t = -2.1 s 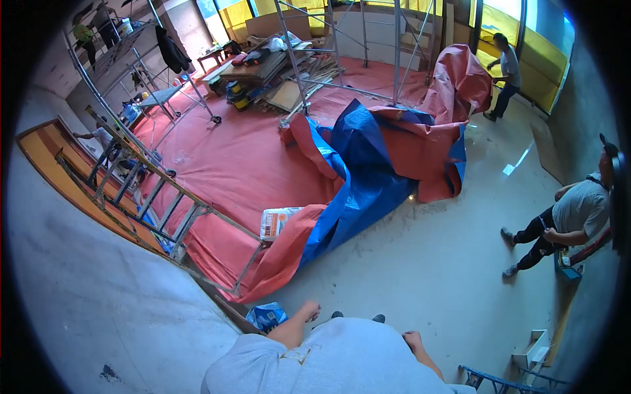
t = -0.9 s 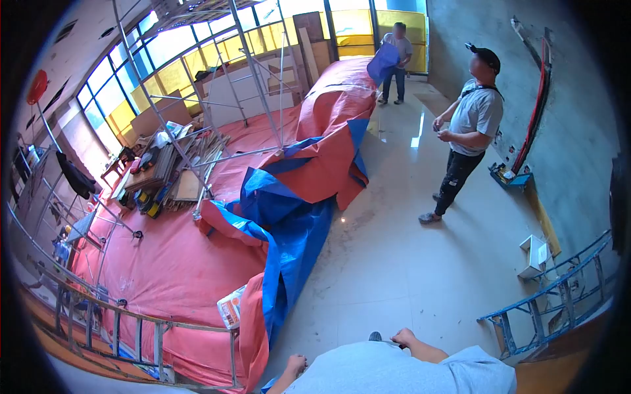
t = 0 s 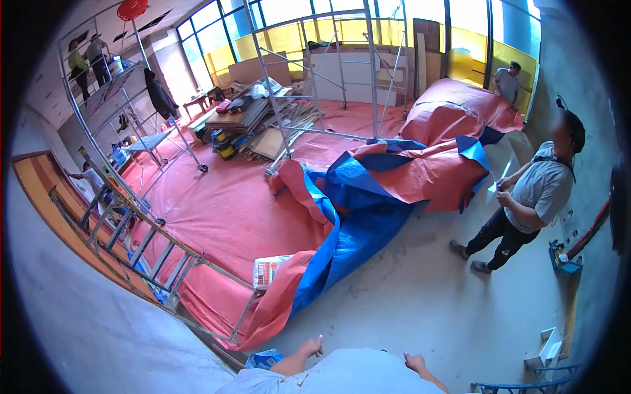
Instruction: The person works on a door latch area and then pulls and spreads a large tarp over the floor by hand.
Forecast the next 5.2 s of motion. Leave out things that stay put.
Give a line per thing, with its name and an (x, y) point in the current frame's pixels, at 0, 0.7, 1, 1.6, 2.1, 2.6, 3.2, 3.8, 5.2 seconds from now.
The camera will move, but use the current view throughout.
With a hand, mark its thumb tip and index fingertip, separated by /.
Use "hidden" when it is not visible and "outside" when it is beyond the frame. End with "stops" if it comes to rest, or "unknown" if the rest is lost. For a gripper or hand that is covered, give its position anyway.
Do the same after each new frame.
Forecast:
left hand: (323, 337)/(322, 348) (321, 339)/(319, 351) (326, 342)/(321, 354) (330, 350)/(327, 352) (336, 344)/(336, 344) (384, 347)/(382, 347) (443, 325)/(440, 327) (523, 279)/(520, 281) (377, 344)/(374, 349)
right hand: (406, 351)/(407, 362) (403, 350)/(403, 360) (406, 355)/(403, 366) (404, 380)/(403, 384) outside (444, 391)/(441, 392) outside (500, 370)/(496, 371) (464, 326)/(464, 328)

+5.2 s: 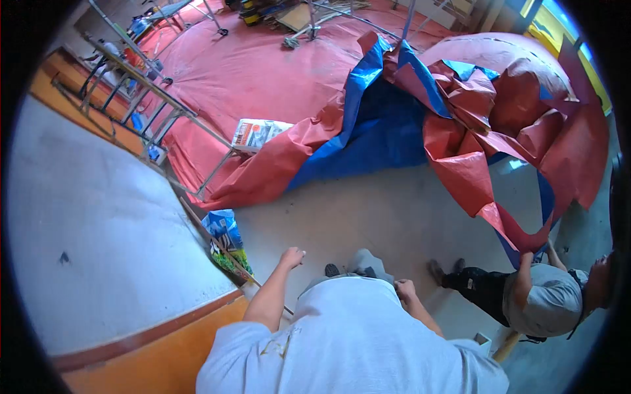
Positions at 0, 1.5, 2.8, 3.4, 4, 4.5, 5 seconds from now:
large red and blue tarp: (419, 123) (400, 140) (506, 253) (516, 232) (515, 246) (495, 214) (475, 193)
left hand: (304, 252)/(301, 255) (378, 138)/(374, 129) (437, 325)/(449, 321) (450, 344)/(450, 343) (446, 332)/(447, 333) (448, 346)/(448, 347) (443, 345)/(444, 348)
right hand: (395, 280)/(395, 282) (371, 258)/(374, 258) (350, 336)/(345, 335) (420, 368)/(433, 385) (422, 349)/(422, 348) (426, 366)/(432, 362) (427, 363)/(432, 359)

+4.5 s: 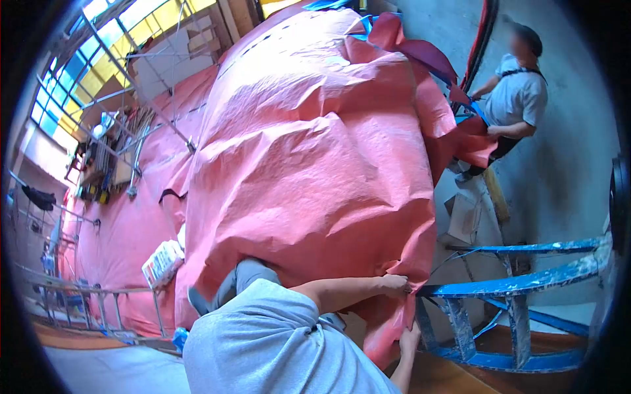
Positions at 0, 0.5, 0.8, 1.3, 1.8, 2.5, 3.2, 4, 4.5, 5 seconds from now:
large red and blue tarp: (301, 167) (284, 170) (278, 154) (238, 178) (232, 194) (254, 156) (233, 166) (224, 173) (219, 163) (255, 134)
left hand: (405, 293)/(409, 293) (399, 297)/(407, 296) (367, 277)/(379, 269) (249, 244)/(249, 245) (198, 278)/(203, 289) (213, 245)/(219, 251) (228, 271)/(233, 278) (204, 292)/(208, 298) (214, 288)/(220, 293) (241, 271)/(244, 278)
right hand: (406, 325)/(411, 316) (396, 326)/(401, 318) (369, 302)/(372, 297) (354, 274)/(362, 274) (334, 266)/(337, 267) (323, 266)/(322, 271) (328, 228)/(329, 222) (322, 282)/(330, 281) (327, 257)/(333, 257) (360, 248)/(370, 251)

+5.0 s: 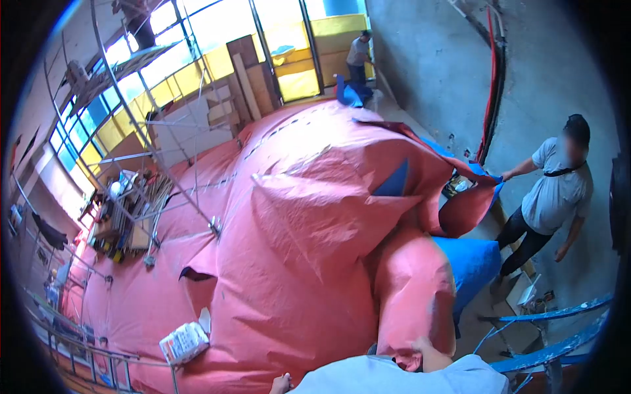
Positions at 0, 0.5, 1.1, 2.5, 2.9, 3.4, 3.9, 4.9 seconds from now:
large red and blue tarp: (296, 236) (313, 224) (301, 230) (314, 211) (314, 208) (322, 207) (310, 230) (267, 291)
left hand: (288, 371)/(291, 378) (301, 352)/(304, 357) (315, 344)/(316, 353) (304, 299)/(304, 307) (299, 298)/(300, 306) (322, 300)/(323, 308) (334, 293)/(337, 302) (317, 367)/(326, 366)
right hand: (408, 341)/(416, 342) (423, 339)/(427, 338) (428, 335)/(434, 335) (413, 321)/(423, 318) (413, 321)/(421, 322) (418, 287)/(422, 290) (419, 290)/(422, 293) (360, 281)/(362, 280)

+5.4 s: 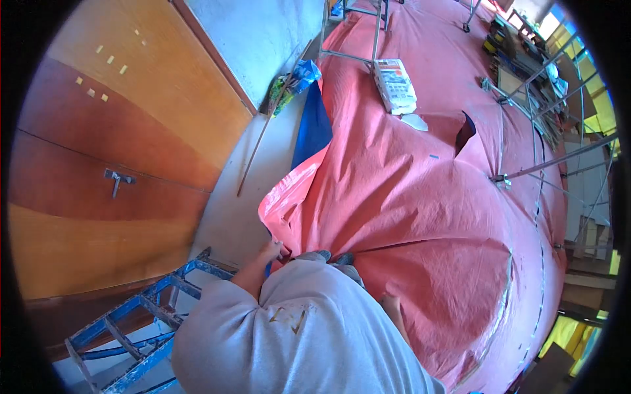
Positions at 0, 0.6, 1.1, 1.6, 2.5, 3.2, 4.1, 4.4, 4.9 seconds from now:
large red and blue tarp: (424, 207) (450, 210) (428, 241) (453, 261) (422, 332) (380, 352) (393, 334) (408, 269) (395, 230)
left hand: (281, 238)/(281, 247) (280, 236)/(279, 241) (261, 185)/(257, 191) (306, 179)/(303, 181) (269, 267)/(273, 264) (274, 237)/(276, 238) (280, 237)/(280, 233) (271, 227)/(268, 224) (251, 199)/(247, 199)
right hand: (380, 299)/(383, 299) (398, 265)/(396, 268) (329, 297)/(333, 297) (316, 302)/(321, 300) (279, 337)/(278, 336) (250, 316)/(251, 316) (250, 312)/(250, 311) (252, 307)/(254, 307) (276, 294)/(274, 294)

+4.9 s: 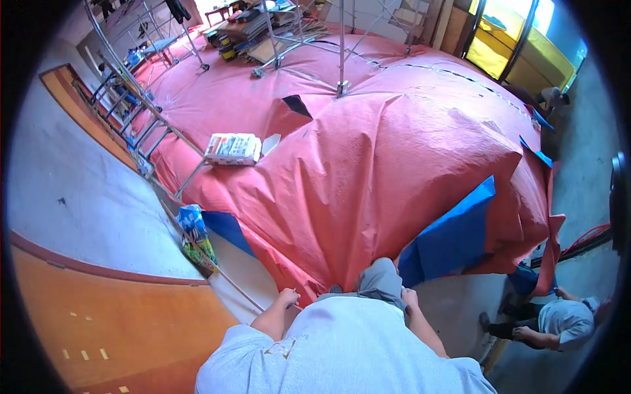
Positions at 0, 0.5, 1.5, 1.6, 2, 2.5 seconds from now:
large red and blue tarp: (365, 163) (357, 164) (365, 148) (359, 169) stops
left hand: (299, 293)/(298, 297) (294, 302)/(295, 307) (275, 212)/(274, 219) (271, 215)/(270, 222) (267, 269)/(267, 277) (227, 164)/(227, 171)
right hand: (402, 286)/(401, 291) (388, 268)/(391, 268) (375, 233)/(375, 235) (366, 211)/(366, 213) (359, 202)/(360, 206) (307, 177)/(310, 180)

